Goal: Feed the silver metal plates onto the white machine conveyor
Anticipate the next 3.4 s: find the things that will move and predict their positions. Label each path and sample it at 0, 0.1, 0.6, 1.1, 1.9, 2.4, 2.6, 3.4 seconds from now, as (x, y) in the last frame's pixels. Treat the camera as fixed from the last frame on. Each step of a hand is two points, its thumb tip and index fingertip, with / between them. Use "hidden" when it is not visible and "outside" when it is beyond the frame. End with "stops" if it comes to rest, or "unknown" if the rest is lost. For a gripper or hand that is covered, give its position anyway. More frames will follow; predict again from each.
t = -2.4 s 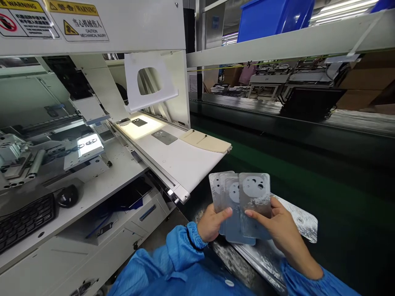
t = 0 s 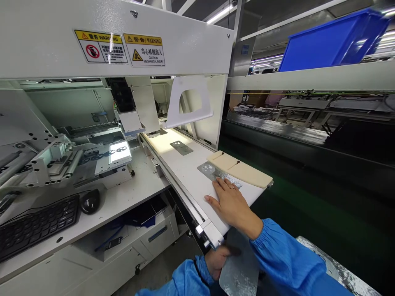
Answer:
stack of silver metal plates: (239, 270) (240, 270) (240, 270) (241, 273) (274, 269) (268, 268) (261, 253) (264, 272)
silver metal plate: hidden hidden hidden hidden outside outside (286, 279) hidden
left hand: (243, 257)/(250, 247) (243, 256)/(251, 247) (243, 257)/(251, 251) (243, 256)/(248, 252) (275, 279)/(288, 281) outside/(287, 269) (295, 292)/(281, 261) (267, 256)/(264, 246)
right hand: (206, 195)/(213, 181) (207, 196)/(214, 181) (209, 196)/(215, 182) (224, 209)/(224, 194) (301, 275)/(296, 260) (296, 274)/(294, 248) outside/(282, 270) unknown

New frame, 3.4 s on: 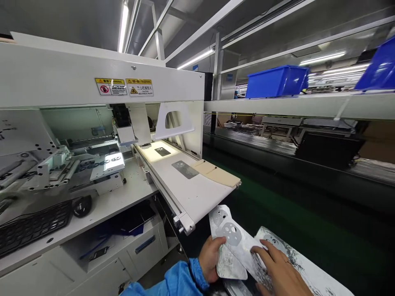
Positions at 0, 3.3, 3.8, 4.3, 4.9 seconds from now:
stack of silver metal plates: (226, 251) (217, 249) (218, 250) (219, 247) (217, 239)
silver metal plate: hidden hidden hidden (234, 218) (198, 181)
left hand: (227, 236)/(229, 232) (215, 237)/(215, 236) stops

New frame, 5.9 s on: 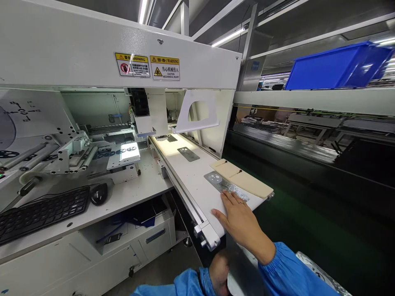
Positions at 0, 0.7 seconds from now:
right hand: (214, 209)/(222, 193) (251, 245)/(248, 234)

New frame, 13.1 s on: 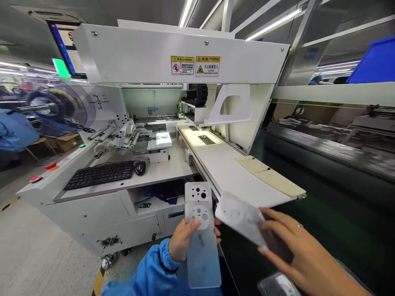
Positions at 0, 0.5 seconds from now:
stack of silver metal plates: (202, 238) (190, 213)
silver metal plate: (250, 224) (235, 169)
left hand: (200, 219)/(214, 220) (189, 212)/(202, 218)
right hand: (261, 241)/(261, 226) (234, 186)/(238, 179)

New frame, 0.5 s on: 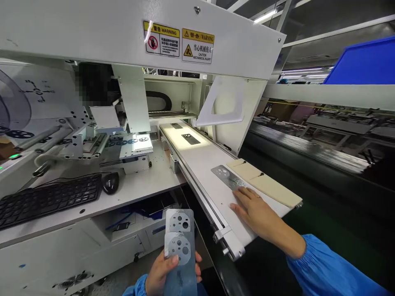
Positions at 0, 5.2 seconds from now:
stack of silver metal plates: (180, 253) outside
silver metal plate: (230, 178) (206, 155)
left hand: (180, 255)/(197, 256) outside

